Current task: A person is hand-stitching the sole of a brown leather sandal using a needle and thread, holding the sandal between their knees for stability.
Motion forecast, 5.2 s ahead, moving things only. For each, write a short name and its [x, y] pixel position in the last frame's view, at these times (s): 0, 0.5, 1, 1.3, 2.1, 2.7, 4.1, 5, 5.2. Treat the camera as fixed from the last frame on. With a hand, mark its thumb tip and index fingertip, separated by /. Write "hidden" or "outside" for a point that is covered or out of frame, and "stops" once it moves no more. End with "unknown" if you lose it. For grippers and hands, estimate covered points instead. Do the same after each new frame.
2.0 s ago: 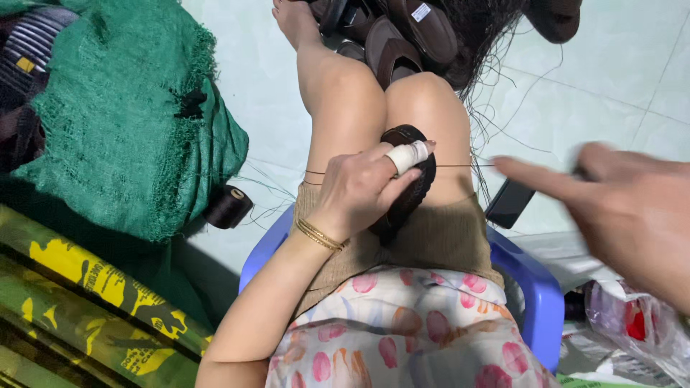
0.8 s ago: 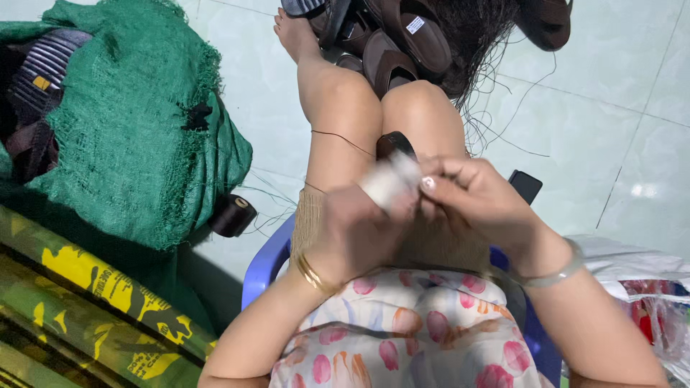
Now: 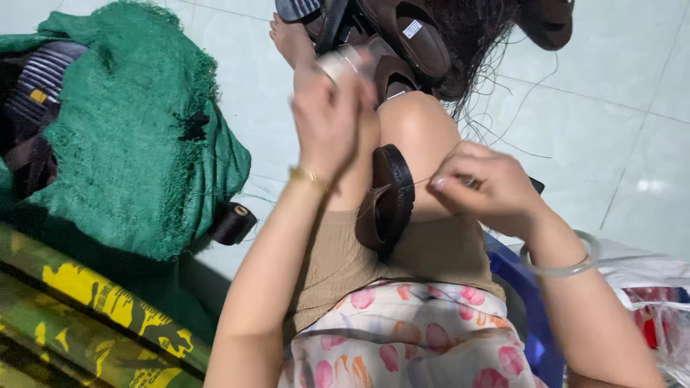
brown leather sandal with black sole: [388, 199] [388, 199] [421, 202] [392, 201] [406, 198] [401, 189] [398, 182] [409, 174] [409, 173]
wooden-handled stitching awl: [468, 182] [477, 201] [488, 257] [590, 215] [437, 171] [461, 215] [446, 212] [486, 226] [493, 225]
brown stitching thread: [410, 183] [383, 191] [449, 219] [470, 177] [333, 190] [311, 200] [315, 201] [320, 200] [456, 204]
left hand: [346, 76]/[357, 81] [364, 104]/[363, 100] [424, 228]/[412, 152] [361, 238]/[361, 243] [127, 220]/[121, 217] [422, 217]/[402, 153] [404, 221]/[384, 205] [414, 218]/[419, 185] [418, 212]/[428, 181]
right hand: [437, 184]/[433, 189] [462, 163]/[461, 187] [495, 217]/[490, 246] [589, 148]/[586, 181] [419, 191]/[421, 159] [467, 233]/[440, 203] [441, 228]/[429, 187] [525, 229]/[447, 205] [598, 242]/[523, 216]

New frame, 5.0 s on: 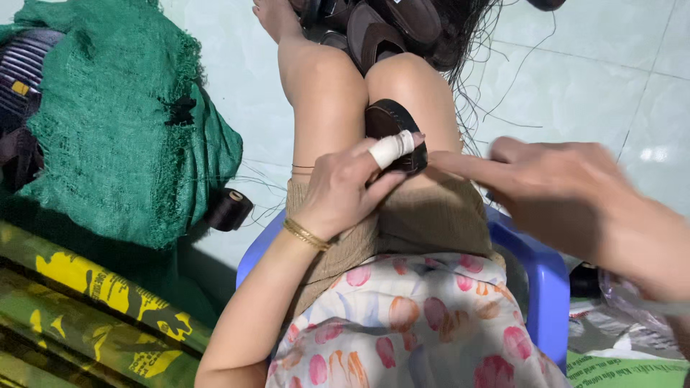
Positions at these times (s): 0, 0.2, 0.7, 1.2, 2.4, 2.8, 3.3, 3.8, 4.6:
brown leather sandal with black sole: [397, 134] [398, 133] [401, 155] [389, 140] [389, 140] [389, 140] [389, 140] [389, 143] [392, 145]
wooden-handled stitching awl: [480, 183] [488, 181] [510, 174] [475, 173] [471, 172] [463, 166] [450, 158] [447, 164] [435, 161]
brown stitching thread: [304, 167] [448, 162] [440, 168] [305, 140] [424, 169] [334, 94] [320, 153] [293, 154] [293, 154]
left hand: [403, 180]/[407, 143] [408, 174]/[416, 138] [404, 168]/[405, 124] [377, 147]/[380, 126] [329, 54]/[332, 59] outside [199, 146]/[208, 142] [401, 180]/[376, 108] [407, 183]/[383, 125]
right hand: [522, 183]/[439, 163] [600, 190]/[519, 168] [473, 196]/[482, 172] [463, 139]/[468, 170] [449, 172]/[440, 166] [459, 163]/[476, 186] [465, 176]/[429, 147] [469, 176]/[427, 147] [444, 182]/[446, 165]

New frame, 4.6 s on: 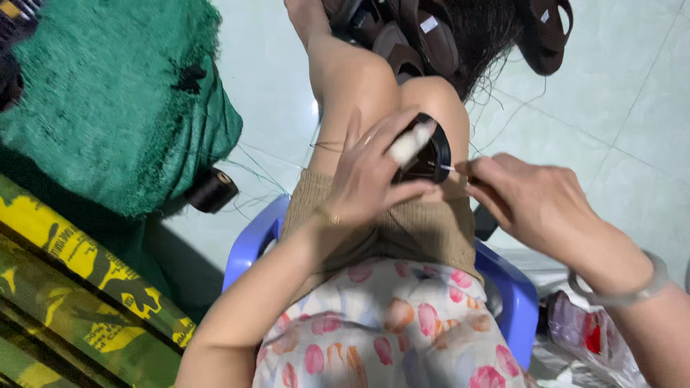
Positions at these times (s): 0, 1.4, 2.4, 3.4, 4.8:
wooden-handled stitching awl: [464, 175] [518, 218] [658, 135] [467, 191] [478, 214]
brown stitching thread: [327, 145] [464, 183] [477, 157] [479, 130] [340, 150]
left hand: [433, 190]/[429, 132] [388, 146]/[412, 118] [377, 221]/[359, 224] [430, 201]/[413, 109] [436, 211]/[438, 142]
right hand: [470, 195]/[472, 181] [536, 233]/[494, 203] [621, 126]/[637, 96] [462, 162]/[459, 176] [494, 228]/[460, 193]

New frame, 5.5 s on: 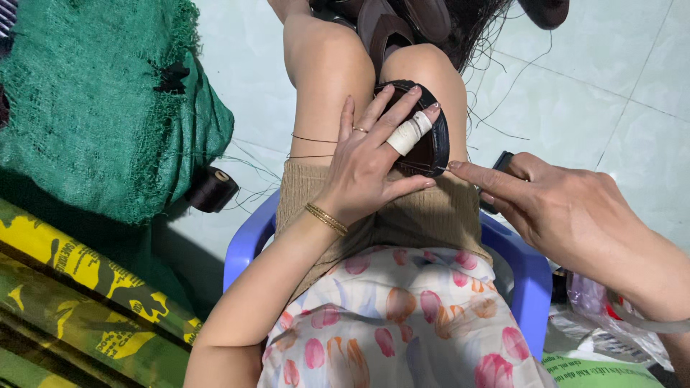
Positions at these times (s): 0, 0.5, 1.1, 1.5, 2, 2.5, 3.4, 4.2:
brown leather sandal with black sole: [418, 138] [419, 136] [421, 130] [420, 133] [415, 128] [427, 131] [420, 123] [420, 123]
wooden-handled stitching awl: [477, 188] [475, 185] [475, 173] [465, 167] [473, 173] [482, 177] [500, 185] [492, 181]
brown stitching thread: [314, 140] [314, 140] [314, 140] [314, 140] [333, 154] [326, 158] [458, 173] [347, 121]
left hand: [436, 186]/[436, 116] [438, 186]/[438, 116] [443, 181]/[446, 113] [440, 181]/[442, 113] [412, 212]/[422, 194] [422, 187]/[430, 133] [377, 142]/[357, 123] [418, 174]/[415, 133]
right hand: [498, 203]/[458, 169] [496, 201]/[463, 166] [489, 182]/[461, 164] [475, 179]/[460, 168] [470, 189]/[457, 161] [512, 190]/[457, 166] [471, 196]/[479, 196] [535, 187]/[519, 154]

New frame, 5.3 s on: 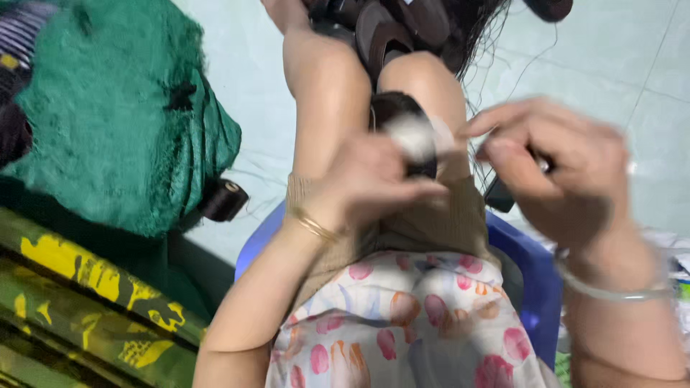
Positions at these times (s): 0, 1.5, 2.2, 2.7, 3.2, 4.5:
brown leather sandal with black sole: [402, 129] [405, 146] [390, 147] [406, 145] [405, 140] [401, 138]
wooden-handled stitching awl: [539, 162] [461, 181] [451, 180] hidden hidden [506, 178]
brown stitching thread: [453, 145] [311, 159] [316, 165] [311, 161] [460, 184] [439, 164]
left hand: [388, 141]/[376, 132] [438, 195]/[433, 125] [393, 216]/[386, 216] [410, 202]/[411, 145] [406, 166]/[433, 145] [354, 144]/[380, 139]
right hand: [490, 156]/[489, 170] [481, 191]/[451, 171] [459, 195]/[465, 189] [498, 207]/[440, 169] [578, 252]/[512, 199] [484, 183]/[472, 148]

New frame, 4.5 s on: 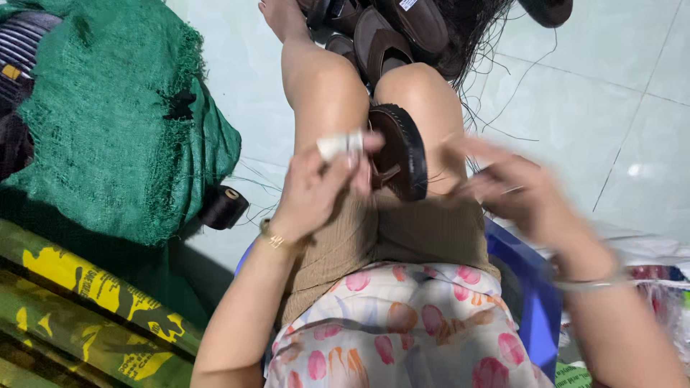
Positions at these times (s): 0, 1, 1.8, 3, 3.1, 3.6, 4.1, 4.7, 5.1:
brown leather sandal with black sole: [397, 153] [404, 165] [393, 127] [384, 145] [386, 143] [393, 139] stops
wooden-handled stitching awl: [505, 190] [457, 167] [475, 195] [442, 217] [439, 216] [441, 213] [443, 210] [459, 214] [433, 206]
brown stitching thread: [437, 177] [303, 165] hidden [334, 201] [293, 194] stops
left hand: [349, 160]/[376, 153] [408, 221]/[399, 121] [419, 196]/[449, 192] [285, 191]/[289, 136] [398, 224]/[393, 156] [425, 218]/[427, 149] [427, 219]/[426, 150] [424, 216]/[430, 150] [422, 220]/[428, 155]
right hand: [483, 194]/[470, 160] [424, 162]/[410, 148] [433, 206]/[436, 171] [462, 236]/[430, 211] [460, 239]/[429, 209] [467, 237]/[437, 203] [471, 231]/[437, 201] [458, 217]/[435, 203] [442, 214]/[434, 209]

